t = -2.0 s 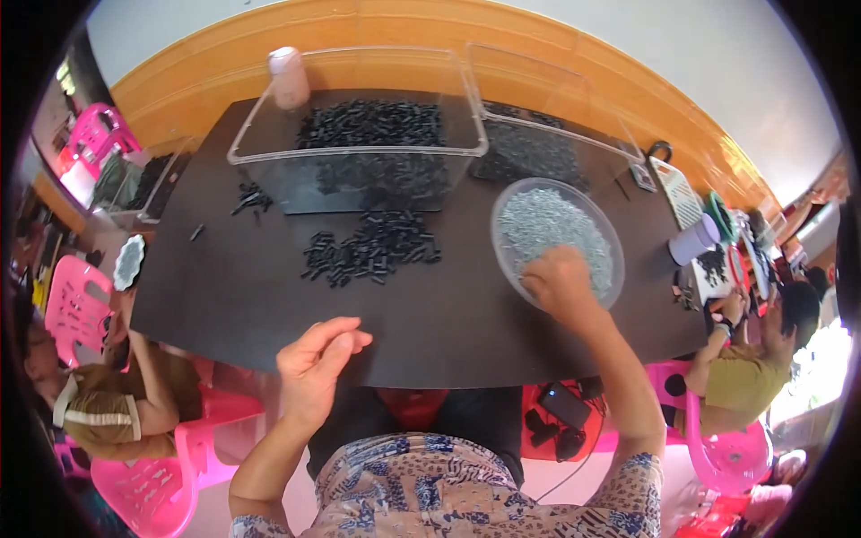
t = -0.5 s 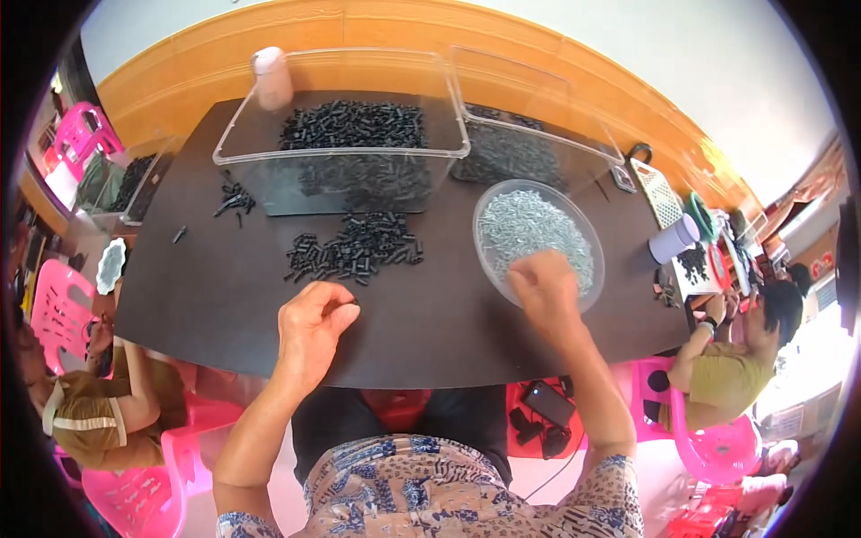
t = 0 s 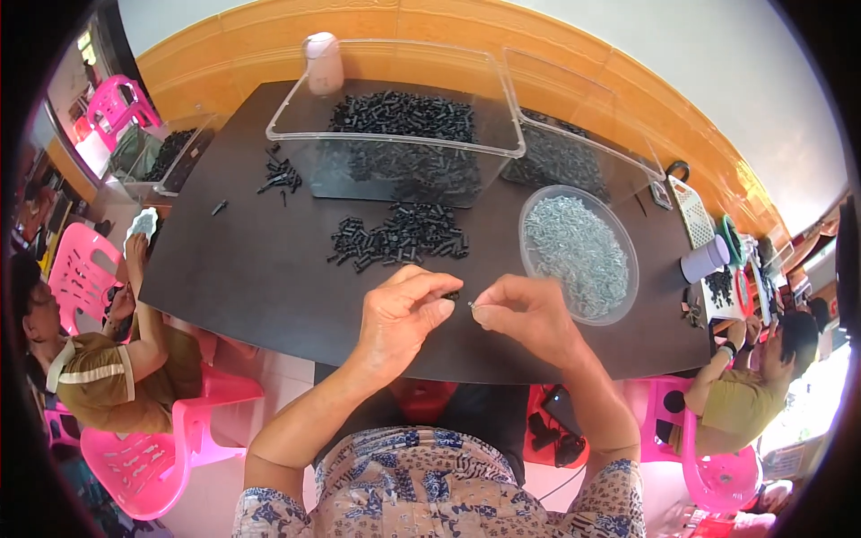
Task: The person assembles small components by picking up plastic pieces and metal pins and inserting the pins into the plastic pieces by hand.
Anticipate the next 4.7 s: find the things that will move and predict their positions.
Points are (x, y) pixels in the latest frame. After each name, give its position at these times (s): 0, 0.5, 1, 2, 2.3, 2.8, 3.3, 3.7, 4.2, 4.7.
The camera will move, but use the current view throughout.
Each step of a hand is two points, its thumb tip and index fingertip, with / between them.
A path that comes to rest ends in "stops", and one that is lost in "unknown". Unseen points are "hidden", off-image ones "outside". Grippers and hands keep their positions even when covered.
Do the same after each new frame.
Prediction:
black plastic piece: (451, 296) (444, 321) (427, 327) (390, 320) (405, 325) (418, 330) (423, 336) (423, 339) (423, 331) (432, 344)
small silver metal pin: (471, 305) (451, 320) hidden hidden hidden hidden hidden hidden hidden hidden
thin black plastic insert: hidden hidden hidden hidden (415, 308) (424, 319) (428, 328) hidden hidden hidden
left hand: (451, 305)/(459, 283) (438, 329)/(447, 312) (429, 335)/(431, 317) (392, 331)/(392, 316) (410, 334)/(407, 321) (423, 339)/(419, 327) (427, 346)/(423, 335) (426, 350)/(424, 339) (419, 337)/(423, 336) (417, 341)/(434, 351)
right hand: (481, 315)/(481, 311) (457, 323)/(460, 327) (435, 322)/(441, 328) (414, 289)/(404, 278) (424, 314)/(420, 297) (433, 326)/(429, 313) (437, 331)/(433, 320) (433, 336)/(429, 327) (422, 355)/(427, 318) (430, 356)/(434, 320)

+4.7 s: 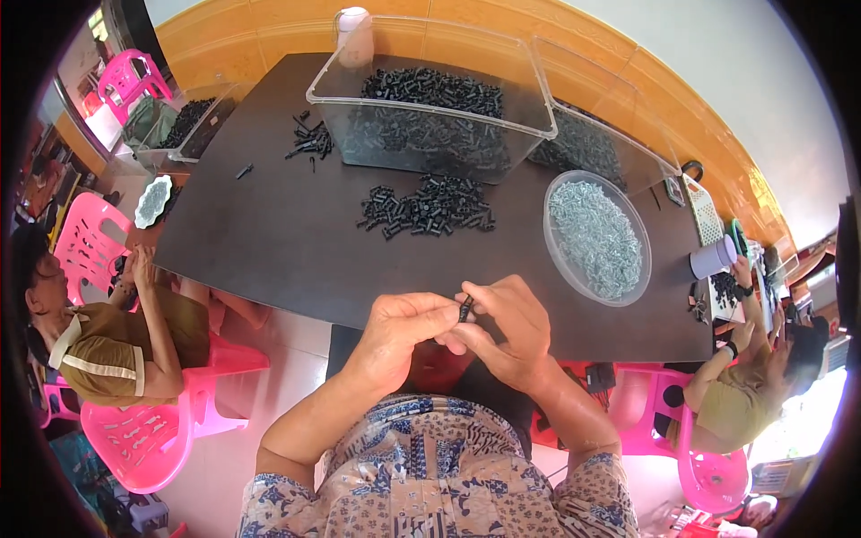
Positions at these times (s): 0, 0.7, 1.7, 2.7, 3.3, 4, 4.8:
black plastic piece: (464, 311) (465, 337) hidden hidden hidden hidden hidden
black plastic piece: hidden hidden hidden (471, 250) (457, 276) (458, 281) (455, 295)
left hand: (450, 306)/(464, 317) (458, 332)/(467, 333) (400, 259)/(392, 231) (449, 269)/(448, 255) (451, 269)/(456, 260) (451, 276)/(454, 259) (449, 298)/(451, 286)
right hand: (460, 323)/(469, 285) (458, 336)/(473, 314) (619, 123)/(622, 112) (482, 258)/(485, 247) (466, 286)/(470, 275) (461, 294)/(466, 273) (462, 298)/(462, 281)

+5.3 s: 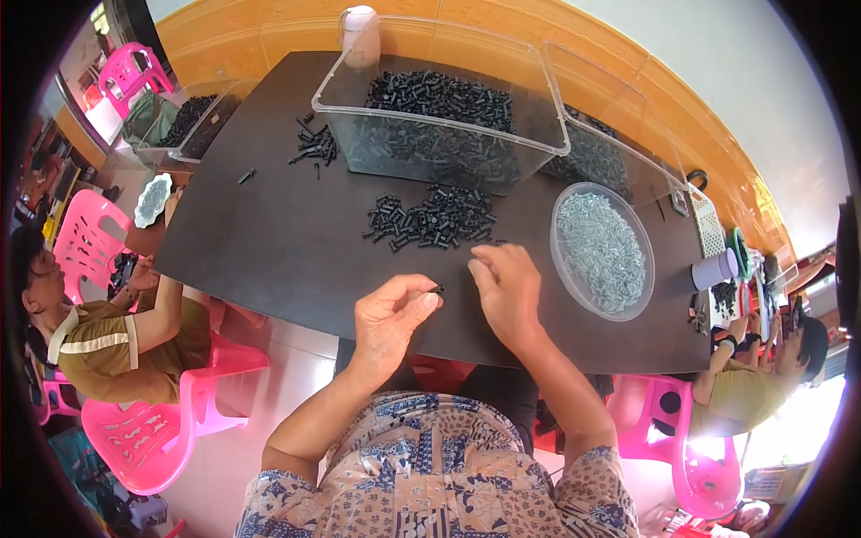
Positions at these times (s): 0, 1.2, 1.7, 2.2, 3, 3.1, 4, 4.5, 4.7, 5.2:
black plastic piece: (437, 289) (442, 299) (446, 304) (464, 308) (435, 293) (434, 295) (442, 295) (447, 304) (445, 307) (444, 312)
left hand: (432, 300)/(433, 285) (442, 307)/(439, 293) (445, 311)/(441, 297) (463, 314)/(460, 303) (438, 299)/(442, 286) (437, 300)/(440, 286) (441, 303)/(443, 291) (442, 311)/(445, 299) (444, 316)/(446, 304) (444, 320)/(442, 308)
right hand: (476, 266)/(479, 255) (575, 263)/(578, 262) (575, 275)/(575, 275) (491, 314)/(493, 312) (469, 257)/(476, 250) (463, 252)/(470, 247) (466, 290)/(468, 276) (468, 302)/(462, 293) (467, 305)/(465, 300) (461, 311)/(462, 307)

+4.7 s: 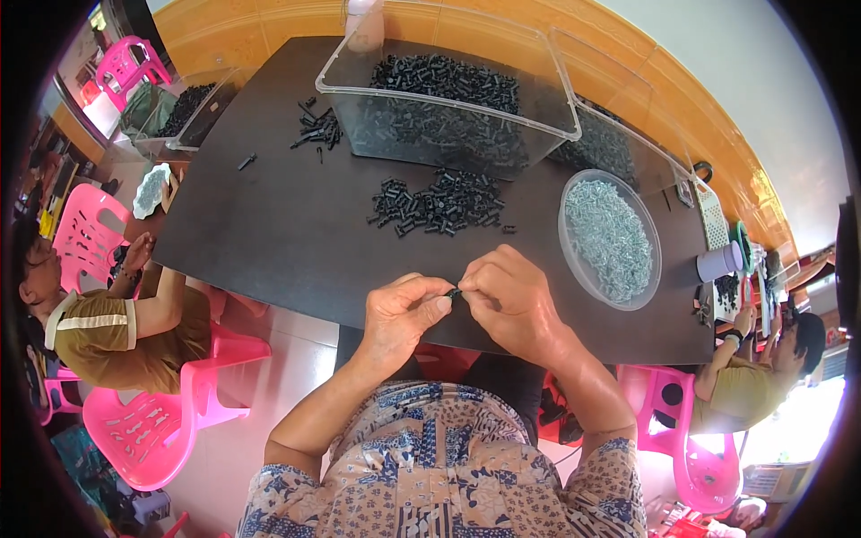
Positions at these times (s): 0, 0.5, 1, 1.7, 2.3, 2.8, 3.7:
black plastic piece: (452, 293) (451, 299) (458, 299) (462, 295) (455, 309) (491, 287) (644, 116)
left hand: (451, 303)/(453, 291) (451, 308)/(449, 295) (453, 300)/(452, 299) (448, 297)/(464, 301) (449, 310)/(457, 313) (465, 290)/(470, 285) (520, 226)/(520, 219)
right hand: (475, 292)/(473, 287) (468, 297)/(470, 294) (466, 307)/(463, 291) (467, 309)/(471, 279) (460, 311)/(463, 296) (499, 290)/(507, 262) (634, 130)/(645, 124)

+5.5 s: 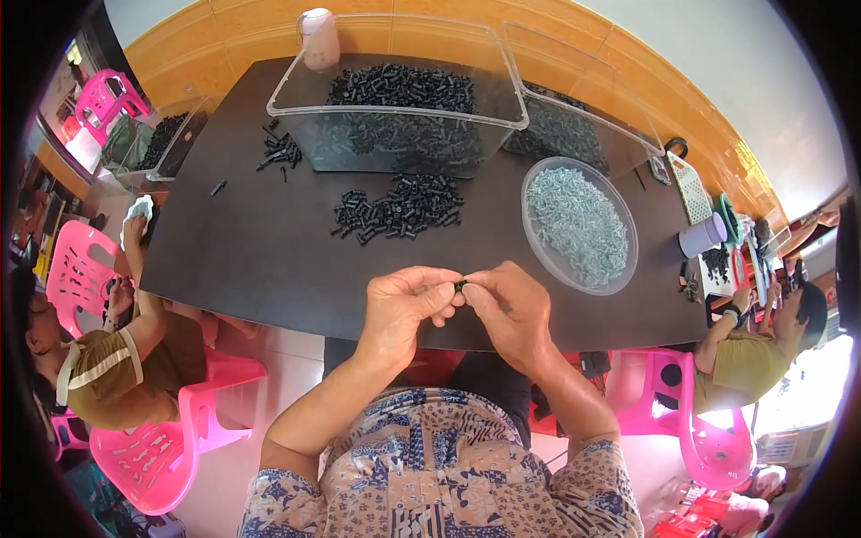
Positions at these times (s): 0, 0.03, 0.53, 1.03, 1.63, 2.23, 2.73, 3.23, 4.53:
black plastic piece: (459, 285) (459, 286) (459, 298) (447, 302) (447, 303) (457, 261) (414, 244) (407, 232) (395, 274)
small silver metal pin: hidden hidden hidden hidden (554, 233) hidden hidden hidden (396, 248)
left hand: (451, 285)/(456, 277) (451, 286)/(455, 278) (453, 304)/(452, 298) (449, 310)/(444, 300) (449, 309)/(446, 298) (453, 268)/(450, 257) (413, 253)/(407, 238) (400, 235)/(397, 229) (397, 281)/(396, 271)
right hand: (472, 291)/(472, 283) (472, 292)/(471, 284) (472, 303)/(470, 296) (548, 247)/(547, 240) (562, 234)/(559, 234) (469, 251)/(465, 263) (426, 259)/(423, 270) (439, 230)/(441, 230) (445, 268)/(443, 254)

